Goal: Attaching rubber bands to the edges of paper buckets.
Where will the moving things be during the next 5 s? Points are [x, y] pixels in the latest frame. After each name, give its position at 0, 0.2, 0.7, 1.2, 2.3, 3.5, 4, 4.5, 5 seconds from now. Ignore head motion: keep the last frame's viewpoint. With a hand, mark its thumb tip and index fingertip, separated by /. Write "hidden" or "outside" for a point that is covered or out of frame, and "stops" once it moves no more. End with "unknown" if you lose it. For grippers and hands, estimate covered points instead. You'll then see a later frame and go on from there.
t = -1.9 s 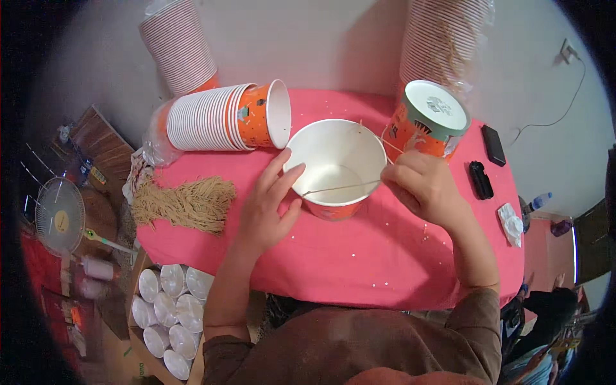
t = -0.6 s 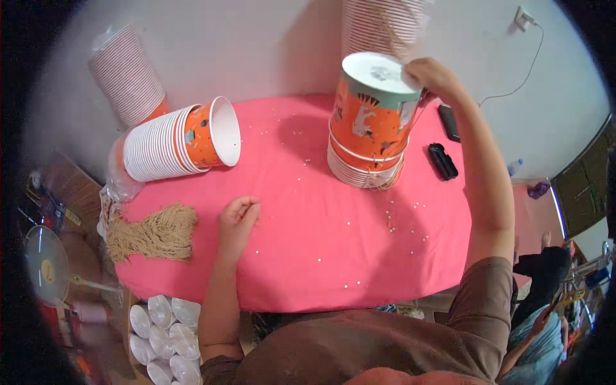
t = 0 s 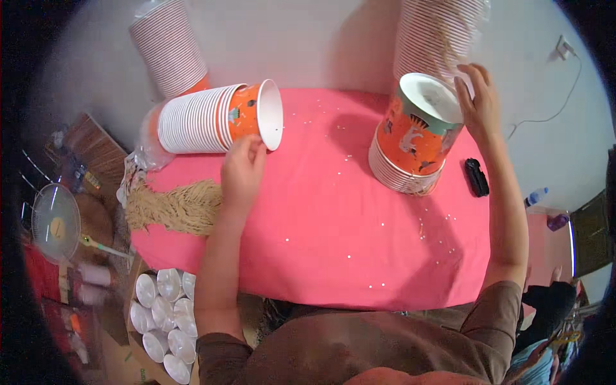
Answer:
orange paper bucket: [256, 115] [251, 115] [297, 163] [304, 168] [327, 171] [322, 170] [328, 169] stops
piece of tan twine: hidden hidden hidden hidden [275, 215] [249, 223] [303, 205] [354, 179] [336, 194]
left hand: [267, 147]/[261, 143] [262, 129]/[251, 132] [229, 166]/[237, 171] [211, 194]/[210, 189] [288, 207]/[286, 203] [306, 211]/[302, 211] [306, 210]/[299, 207] [263, 217]/[266, 208] [279, 229]/[289, 214]
right hand: [455, 82]/[457, 73] [388, 119]/[384, 94] [318, 195]/[310, 179] [319, 219]/[299, 194] [343, 210]/[333, 193] [329, 195]/[323, 191] [325, 192]/[321, 189] [485, 132]/[487, 128] [400, 185]/[397, 167]

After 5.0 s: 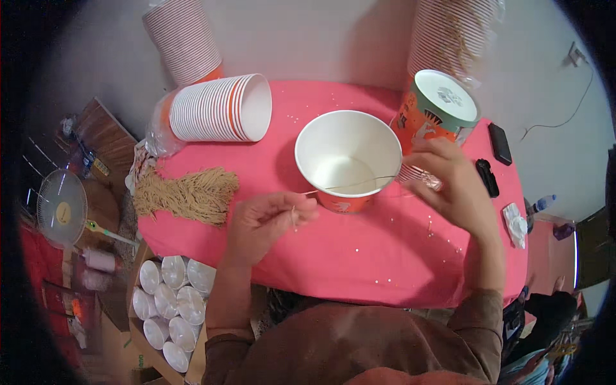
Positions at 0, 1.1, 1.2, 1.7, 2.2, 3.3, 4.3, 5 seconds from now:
piece of tan twine: [351, 185] [335, 176] [331, 175] [326, 184] [323, 187] [320, 188] [324, 184] [347, 173]
left hand: [291, 217]/[303, 203] [317, 178]/[321, 180] [314, 176]/[320, 179] [315, 187]/[320, 184] [323, 194]/[323, 189] [312, 187]/[316, 187] [312, 194]/[310, 187] [308, 194]/[306, 190]
right hand: [415, 180]/[414, 162] [355, 177]/[355, 164] [350, 186]/[350, 173] [339, 185]/[343, 179] [331, 188]/[335, 185] [330, 191]/[332, 185] [350, 182]/[348, 174] [385, 177]/[382, 153]

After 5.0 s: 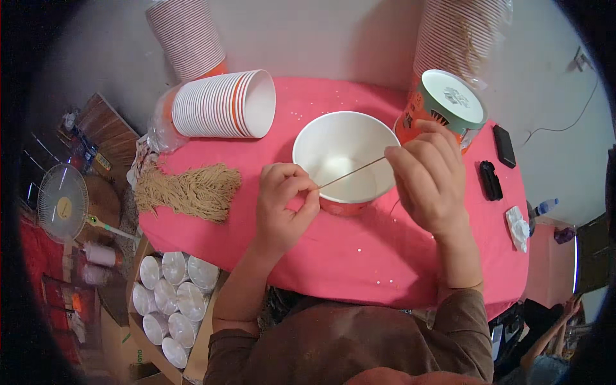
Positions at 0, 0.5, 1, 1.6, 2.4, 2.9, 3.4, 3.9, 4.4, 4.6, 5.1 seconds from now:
orange paper bucket: [346, 162] [350, 159] [339, 157] [339, 157] [337, 155] [334, 149] [331, 156] [334, 144] stops
piece of tan twine: [352, 172] [362, 175] [345, 148] [373, 127] [334, 157] [344, 138] [332, 138] [340, 134] [336, 133] stops
left hand: [312, 192]/[311, 188] [346, 220]/[345, 204] [292, 164]/[297, 153] [312, 222]/[321, 227] [345, 204]/[343, 191] [313, 179]/[312, 170] [302, 166]/[305, 153] [314, 171]/[319, 160] [323, 177]/[322, 169] [323, 177]/[323, 168] [317, 174]/[320, 167]
right hand: [391, 177]/[389, 153] [399, 173]/[399, 154] [382, 196]/[377, 190] [415, 123]/[410, 115] [376, 173]/[377, 171] [368, 161]/[373, 157] [377, 138]/[374, 137] [371, 140]/[371, 139] [366, 145]/[367, 144] stops

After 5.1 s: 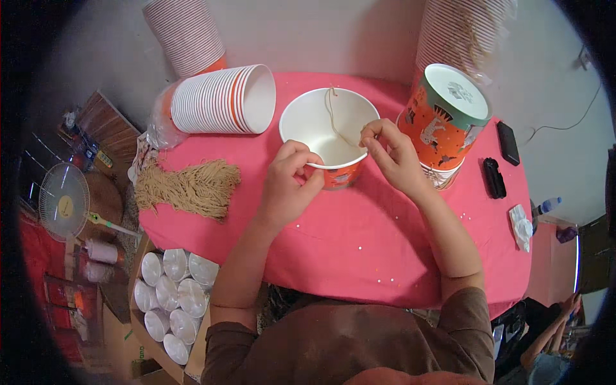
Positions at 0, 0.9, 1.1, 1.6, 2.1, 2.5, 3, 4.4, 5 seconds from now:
orange paper bucket: [330, 138] [332, 138] [330, 138] [332, 137] [333, 137] [342, 136] [344, 135] [352, 149] [357, 152]
piece of tan twine: [334, 129] [336, 128] [335, 128] [336, 129] [337, 129] [334, 132] [342, 115] [335, 153] [347, 156]
left hand: [316, 171]/[319, 163] [317, 173]/[320, 164] [314, 172]/[319, 164] [318, 173]/[320, 165] [315, 173]/[318, 164] [318, 168]/[317, 152] [322, 167]/[318, 151] [323, 215]/[327, 203] [324, 219]/[331, 207]
right hand: [368, 141]/[368, 140] [367, 141]/[367, 139] [367, 141]/[367, 139] [367, 141]/[367, 140] [367, 141]/[368, 138] [361, 148]/[358, 142] [346, 173]/[343, 166] [354, 200]/[350, 197] [352, 205]/[352, 203]

